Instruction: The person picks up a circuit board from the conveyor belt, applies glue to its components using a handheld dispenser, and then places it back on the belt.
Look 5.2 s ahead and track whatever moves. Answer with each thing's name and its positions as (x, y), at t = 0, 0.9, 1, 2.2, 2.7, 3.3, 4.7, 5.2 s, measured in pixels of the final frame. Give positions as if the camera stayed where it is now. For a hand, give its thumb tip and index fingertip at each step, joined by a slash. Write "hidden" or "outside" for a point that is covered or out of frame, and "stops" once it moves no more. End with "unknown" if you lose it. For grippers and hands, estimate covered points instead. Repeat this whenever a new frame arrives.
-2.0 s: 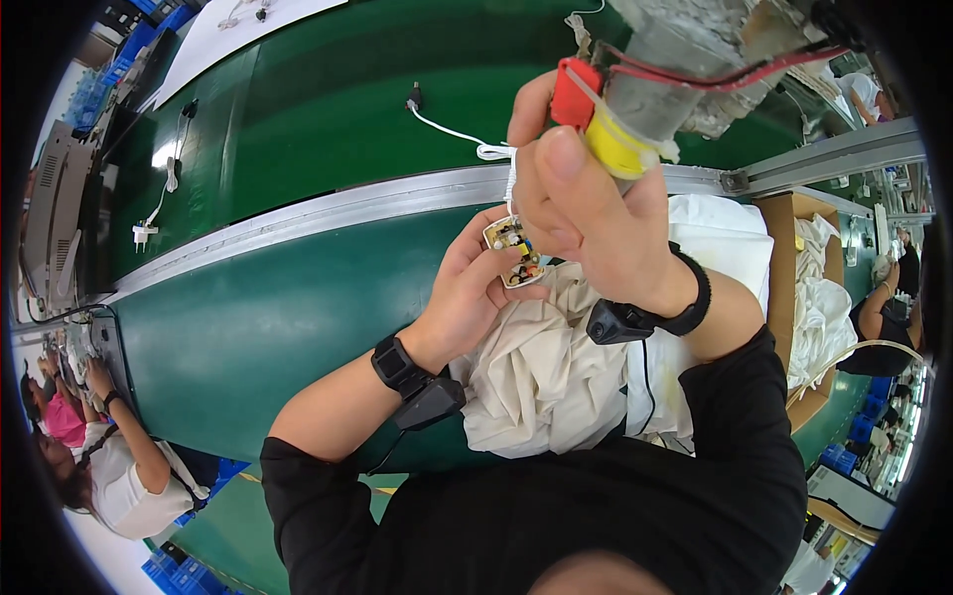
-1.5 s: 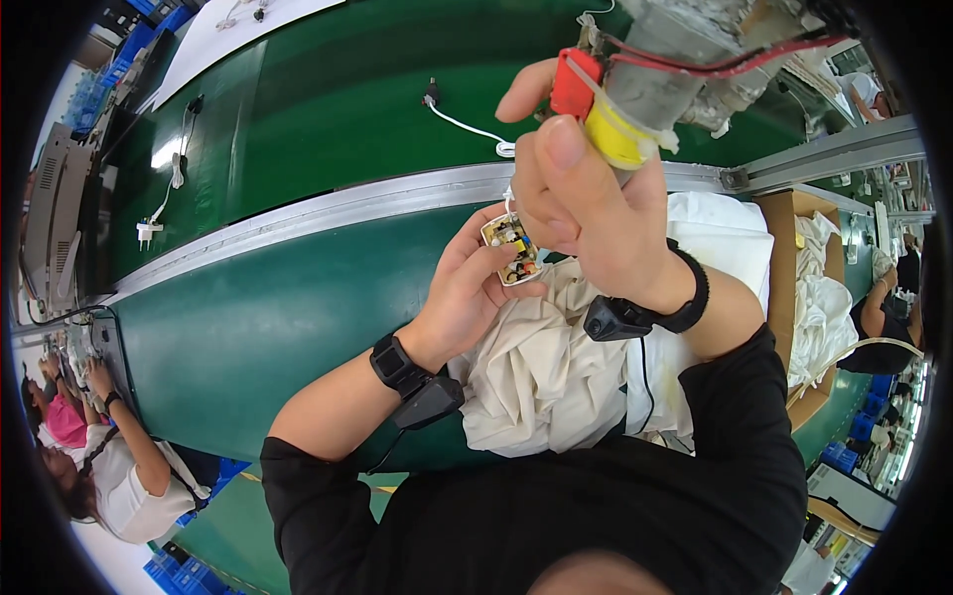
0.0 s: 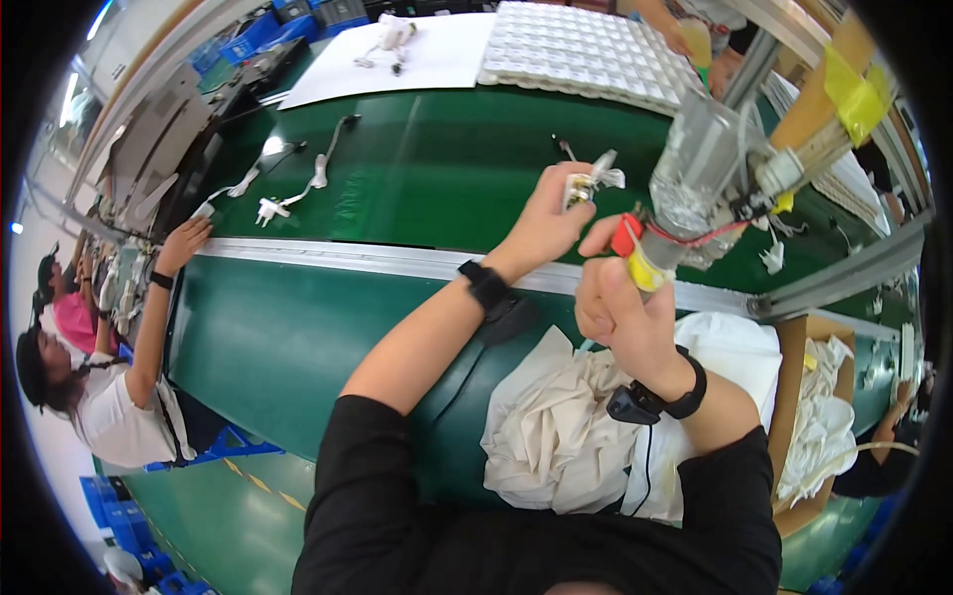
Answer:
glue dispenser with red trigger: (655, 253) (651, 256) (651, 254) (657, 223) (658, 221) (656, 228) (650, 233) (640, 252)
white corded adapter with circuit board: (581, 187) (741, 243) stops
white corded adapter with circuit board: (270, 210) (275, 196) (279, 186) (573, 338) (569, 336) (565, 331) (564, 317) (573, 325)
left hand: (590, 201)/(589, 166) (294, 202)/(277, 184) (304, 190)/(284, 177) (578, 356)/(591, 321) (576, 355)/(590, 319) (569, 343)/(583, 313) (554, 323)/(573, 300) (557, 316)/(587, 308)

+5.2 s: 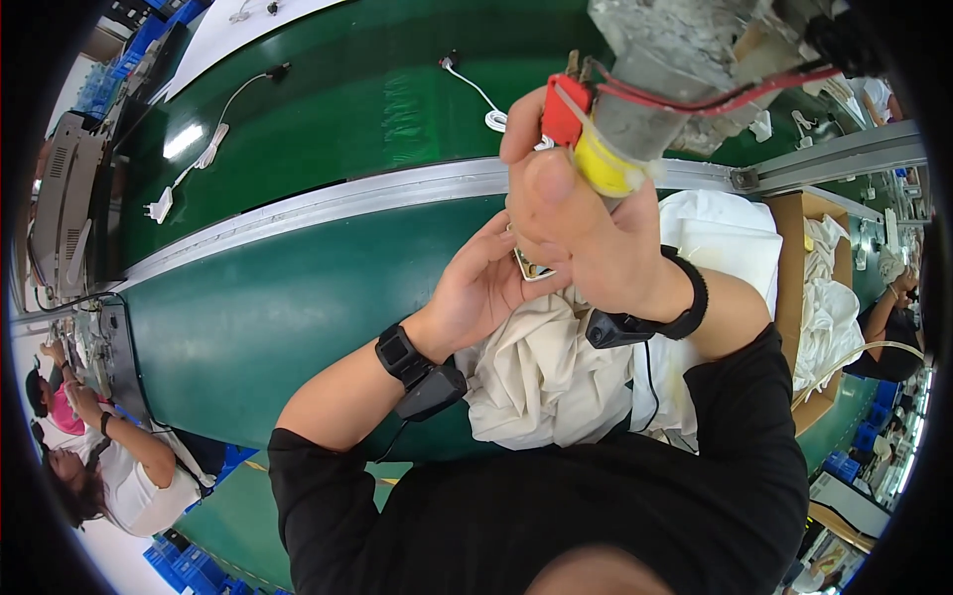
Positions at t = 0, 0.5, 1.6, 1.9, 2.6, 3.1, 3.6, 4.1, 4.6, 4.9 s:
glue dispenser with red trigger: (618, 141) (616, 137) (601, 159) (603, 164) (604, 161) (642, 90) (644, 84) (641, 86) (641, 116) (639, 114)
white corded adapter with circuit board: (533, 259) (535, 261) (748, 108) stops
white corded adapter with circuit board: (159, 207) (159, 207) (159, 207) (231, 200) (471, 209) (561, 258) (549, 262) (539, 265) (537, 256) (539, 254)
left hand: (512, 230)/(548, 210) (511, 229)/(550, 209) (360, 99)/(346, 59) (191, 192)/(183, 167) (462, 171)/(486, 164) (535, 244)/(547, 213) unknown
right hand: (547, 170)/(509, 142) (543, 163)/(506, 140) (527, 180)/(507, 159) (524, 190)/(505, 167) (533, 176)/(515, 161) (570, 90)/(536, 91) (578, 75)/(538, 86) (572, 78)/(538, 91) (575, 118)/(530, 113) (572, 116)/(535, 112)

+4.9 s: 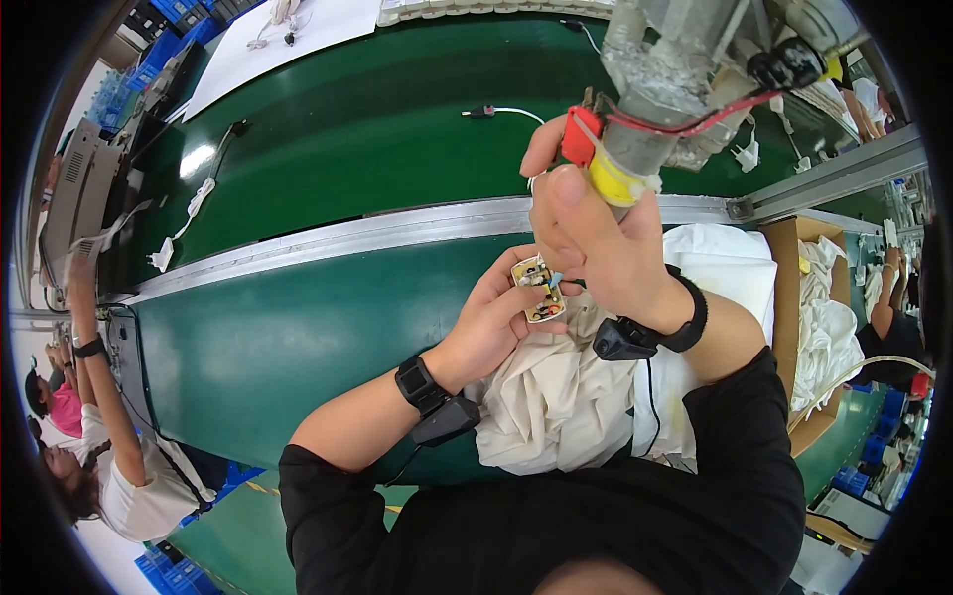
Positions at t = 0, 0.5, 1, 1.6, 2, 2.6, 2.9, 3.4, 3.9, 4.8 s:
glue dispenser with red trigger: (625, 161) (625, 172) (639, 148) (639, 149) (638, 166) (630, 175) (593, 196) (584, 183) (579, 181) (594, 113)
white corded adapter with circuit board: (538, 290) (545, 288) (539, 280) (537, 274) (547, 285) (563, 285) (594, 257) (663, 192) (744, 105) (744, 105)
white corded adapter with circuit board: (162, 256) (162, 256) (162, 256) (162, 256) (162, 256) (162, 256) (162, 256) (162, 256) (190, 231) (503, 302)
left hand: (541, 288)/(553, 253) (542, 287)/(554, 257) (532, 278)/(548, 247) (523, 272)/(542, 244) (522, 269)/(554, 248) (525, 263)/(559, 243) (569, 125)/(584, 98) (529, 134)/(524, 99) (216, 230)/(208, 211) (531, 304)/(544, 259)
right hand: (565, 167)/(534, 160) (557, 183)/(532, 176) (576, 147)/(540, 154) (567, 153)/(538, 160) (571, 173)/(533, 166) (570, 185)/(532, 171) (521, 231)/(505, 214) (501, 206)/(488, 197) (499, 199)/(485, 191) (512, 106)/(488, 123)

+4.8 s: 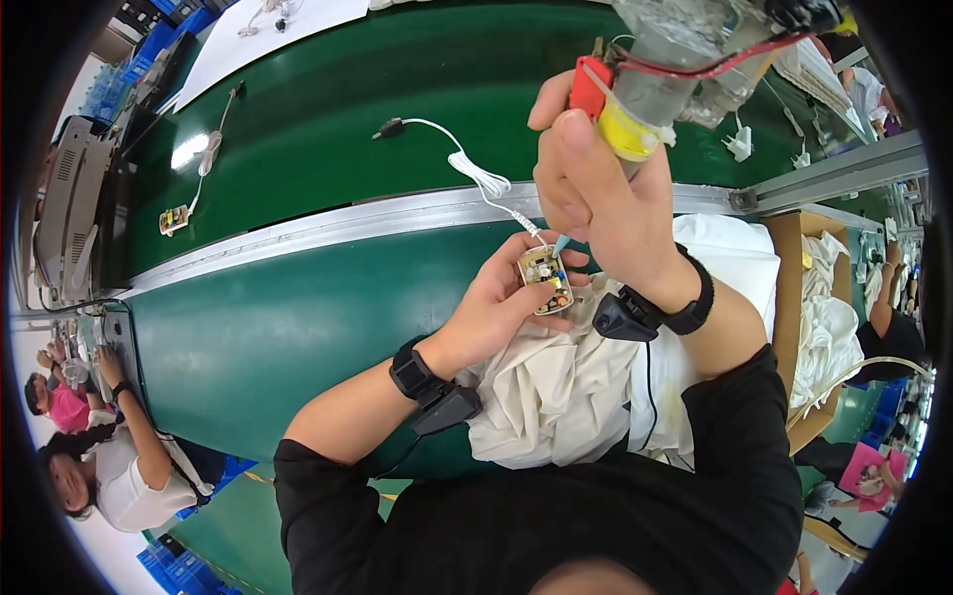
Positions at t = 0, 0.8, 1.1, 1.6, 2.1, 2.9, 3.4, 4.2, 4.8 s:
glue dispenser with red trigger: (640, 115) (651, 110) (639, 138) (655, 137) (641, 146) (600, 168) (608, 169) (633, 120) (628, 120)
white corded adapter with circuit board: (545, 280) (544, 271) (530, 258) (546, 257) (557, 260) (515, 72) (530, 90) hidden hidden
white corded adapter with circuit board: (174, 219) (174, 219) (174, 219) (174, 219) (174, 219) (174, 219) (174, 219) (508, 248) (548, 280)
left hand: (554, 284)/(564, 242) (549, 272)/(562, 234) (527, 255)/(542, 225) (530, 245)/(555, 221) (531, 242)/(567, 224) (528, 118)/(509, 85) (214, 180)/(207, 171) (506, 234)/(513, 217) (550, 287)/(559, 242)
right hand: (572, 102)/(539, 113) (587, 106)/(553, 118) (578, 140)/(545, 136) (593, 137)/(550, 136) (585, 154)/(543, 137) (525, 183)/(506, 176) (534, 188)/(511, 175) (564, 119)/(536, 116) (559, 126)/(538, 129)

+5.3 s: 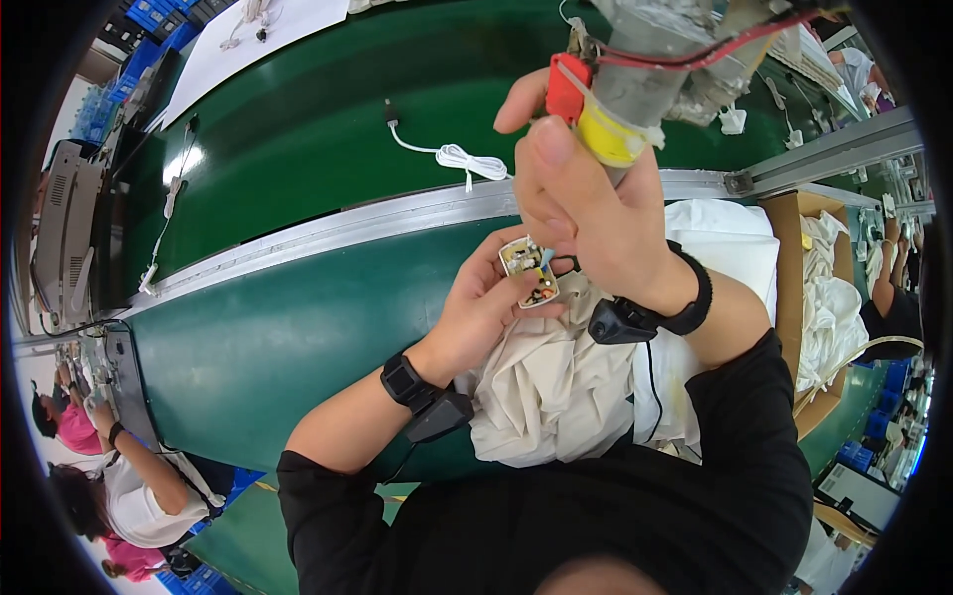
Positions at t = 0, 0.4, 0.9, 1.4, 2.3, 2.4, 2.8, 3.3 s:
glue dispenser with red trigger: (622, 116) (614, 136) (614, 140) (608, 155) (604, 162) (602, 157) (595, 137) (557, 107)
white corded adapter with circuit board: (529, 272) (511, 264) (522, 265) (531, 279) (481, 158) (477, 148) (461, 113) (461, 113)
white corded adapter with circuit board: (147, 280) (147, 280) (147, 280) (147, 280) (147, 280) (147, 280) (147, 280) (186, 251)
left hand: (534, 273)/(541, 231) (513, 259)/(524, 224) (511, 254)/(534, 225) (507, 250)/(550, 235) (522, 94)/(518, 56) (509, 113)/(500, 74) (209, 191)/(188, 191) (192, 240)/(192, 246)
right hand: (547, 121)/(513, 124) (532, 155)/(504, 152) (542, 154)/(503, 146) (535, 185)/(502, 164) (528, 182)/(499, 169) unknown

